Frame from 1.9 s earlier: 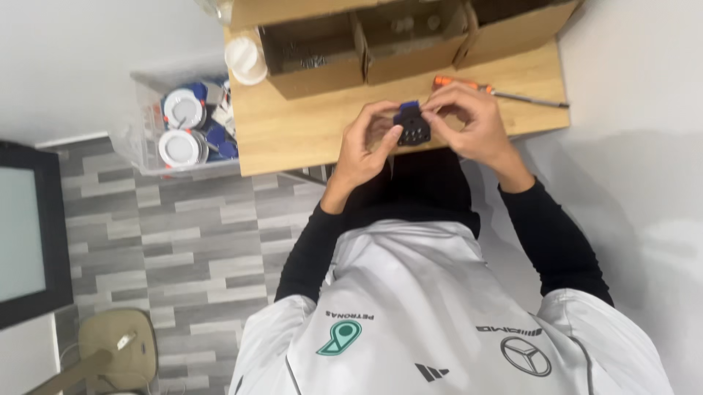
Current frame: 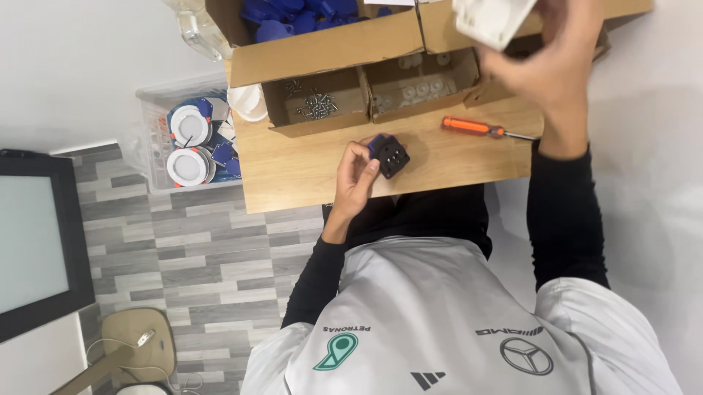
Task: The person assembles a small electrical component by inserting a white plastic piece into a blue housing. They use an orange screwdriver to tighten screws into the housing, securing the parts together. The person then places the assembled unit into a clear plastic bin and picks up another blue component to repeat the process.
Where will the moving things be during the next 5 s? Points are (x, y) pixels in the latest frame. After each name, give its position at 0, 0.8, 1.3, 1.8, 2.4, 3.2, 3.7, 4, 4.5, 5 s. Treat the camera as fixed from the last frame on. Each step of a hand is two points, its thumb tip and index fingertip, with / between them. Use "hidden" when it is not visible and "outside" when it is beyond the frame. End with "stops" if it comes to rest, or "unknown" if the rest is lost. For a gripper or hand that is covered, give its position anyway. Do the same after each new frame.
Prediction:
blue socket cover with black insert: (388, 155) (383, 152) (395, 159) (424, 156) (420, 158) stops
white plastic socket housing: hidden (439, 158) (427, 159) (423, 160) (420, 161) (419, 162) (413, 160) stops
left hand: (374, 159)/(368, 163) (399, 173)/(369, 158) (409, 180)/(391, 146) (439, 181)/(430, 146) (434, 179)/(428, 146) (439, 170)/(428, 150) (485, 271)/(490, 277) (467, 297)/(501, 290) (463, 296)/(493, 294) (459, 276)/(472, 280)

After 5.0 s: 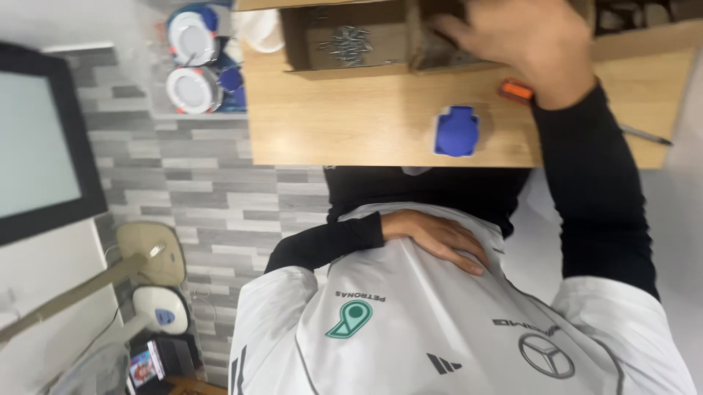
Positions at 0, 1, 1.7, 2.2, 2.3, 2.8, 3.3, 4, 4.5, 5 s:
blue socket cover with black insert: (457, 132) (457, 132) (457, 132) (457, 132) (457, 132) (457, 132) (453, 136) (448, 144) (452, 152) (463, 171)
white plastic socket housing: (453, 133) (453, 133) (453, 133) (453, 133) (453, 133) (453, 133) (448, 141) (444, 143) (453, 134) (467, 146)
small white plastic cable gland: hidden (542, 76) (544, 132) (535, 144) (533, 149) (525, 156) (517, 151) (480, 143) (478, 145) (486, 156)
left hand: (477, 273)/(487, 273) outside outside unknown
right hand: (444, 29)/(478, 19) (520, 86)/(528, 82) (537, 138)/(559, 137) (531, 147)/(554, 146) (533, 154)/(551, 152) (521, 163)/(537, 157) (515, 158)/(530, 146) (478, 148)/(488, 134) (476, 150)/(482, 139) (488, 164)/(486, 147)

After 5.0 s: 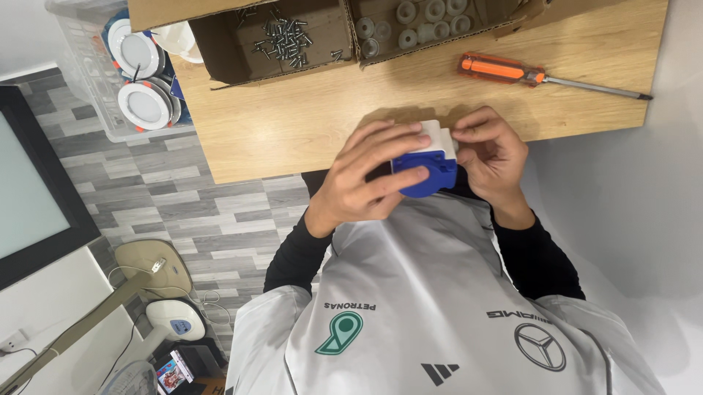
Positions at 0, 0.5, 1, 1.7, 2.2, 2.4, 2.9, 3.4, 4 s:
blue socket cover with black insert: (424, 173) (436, 184) (418, 170) (410, 146) (407, 142) stops
white plastic socket housing: (428, 142) (427, 153) (423, 139) (402, 146) (399, 144) stops
orange-handled screwdriver: (535, 76) (535, 76) (535, 76) (542, 94) (616, 114) (575, 78) (368, 28) (345, 19) (528, 34)
left hand: (417, 175)/(434, 175) (425, 199)/(449, 207) (413, 179)/(425, 175) (412, 159)/(412, 136) (411, 160)/(409, 132) (410, 157)/(409, 130) (409, 161)/(410, 129) (409, 162)/(409, 129) (367, 163)/(350, 138)
right hand: (457, 153)/(454, 133) (474, 138)/(449, 154) (456, 144)/(445, 141) (502, 97)/(523, 70) (687, 155)/(647, 109) (669, 113)/(644, 68) (373, 58)/(387, 34) (357, 46)/(384, 21) (600, 91)/(602, 4)

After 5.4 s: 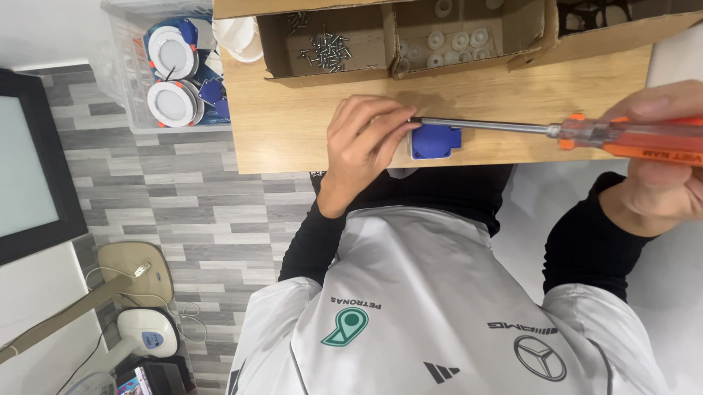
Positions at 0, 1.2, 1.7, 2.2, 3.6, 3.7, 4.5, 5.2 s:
orange-handled screwdriver: (571, 132) (526, 153) (523, 146) (518, 155) (524, 147) (522, 149) (525, 152) (522, 156)
small metal screw: (411, 120) (462, 145) (472, 140) (474, 139) (477, 133) (478, 133) (480, 133) (485, 134)
left hand: (417, 120)/(413, 111) (441, 160)/(466, 133) (439, 160)/(467, 133) (446, 160)/(467, 130) (455, 160)/(468, 123) stops
right hand: (672, 176)/(631, 119) (559, 174)/(533, 134) (525, 160)/(563, 114) (569, 160)/(533, 159) (493, 188)/(583, 141) (530, 181)/(583, 152) (520, 175)/(585, 157) (535, 168)/(531, 153)

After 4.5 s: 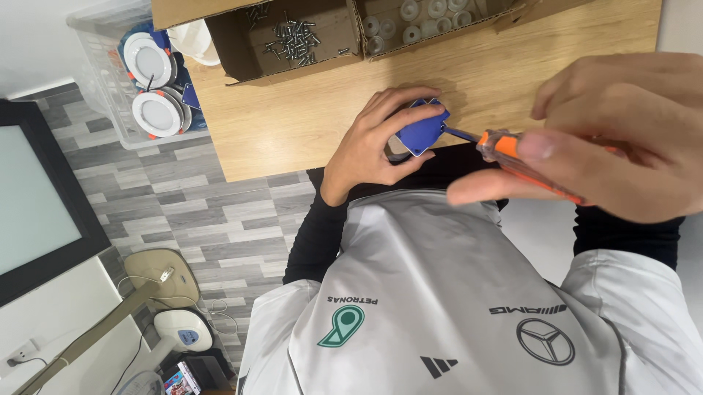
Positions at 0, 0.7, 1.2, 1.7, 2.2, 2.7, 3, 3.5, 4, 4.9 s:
blue socket cover with black insert: (422, 127) (423, 129) (423, 128) (424, 127) (425, 127) (424, 130) (421, 129) (415, 126) (410, 126) (414, 112)
orange-handled screwdriver: (493, 144) (490, 149) (500, 159) (489, 146) (512, 171) (485, 144) (493, 158) (480, 150) (530, 127) (336, 16)
left hand: (435, 149)/(441, 110) (439, 151)/(443, 112) (438, 149)/(443, 112) (440, 150)/(443, 111) (435, 147)/(444, 110) (439, 152)/(443, 113) (439, 151)/(443, 114) (433, 146)/(439, 107) (422, 145)/(430, 109) (428, 132)/(419, 90)
right hand: (492, 169)/(558, 146) (506, 161)/(498, 147) (549, 159)/(484, 164) (477, 173)/(490, 156) (475, 200)/(441, 148) (481, 165)/(512, 146) (519, 185)/(466, 157) (530, 154)/(485, 133) (544, 124)/(511, 125) (353, 34)/(375, 7)

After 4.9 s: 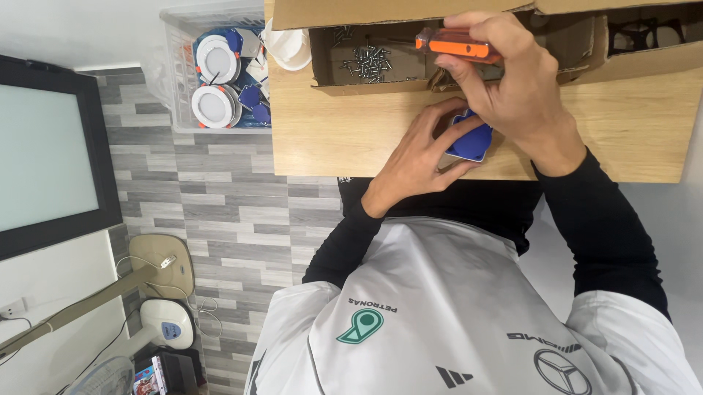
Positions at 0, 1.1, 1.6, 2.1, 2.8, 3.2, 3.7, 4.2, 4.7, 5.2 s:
orange-handled screwdriver: (428, 42) (540, 73) (563, 83) (571, 118) (571, 122) (578, 132) (605, 165) (579, 155) (564, 149) (559, 144)
small metal screw: hidden (403, 56) (404, 68) (401, 114) (401, 119) (412, 130) (468, 169) (490, 157) (498, 150) (493, 151)
left hand: (477, 159)/(479, 118) (417, 130)/(414, 108) (398, 118)/(390, 99) (405, 115)/(402, 104) (403, 120)/(401, 114) (418, 134)/(413, 127) (477, 180)/(473, 151) (467, 163)/(482, 134) (484, 182)/(480, 136) (483, 183)/(479, 136)
right hand: (440, 58)/(463, 40) (592, 96)/(672, 73) (629, 102)/outside (666, 134)/outside (666, 143)/(644, 108) (679, 158)/(649, 111) (701, 173)/(672, 123) (619, 164)/(612, 124) (602, 168)/(618, 99) (527, 149)/(643, 123)

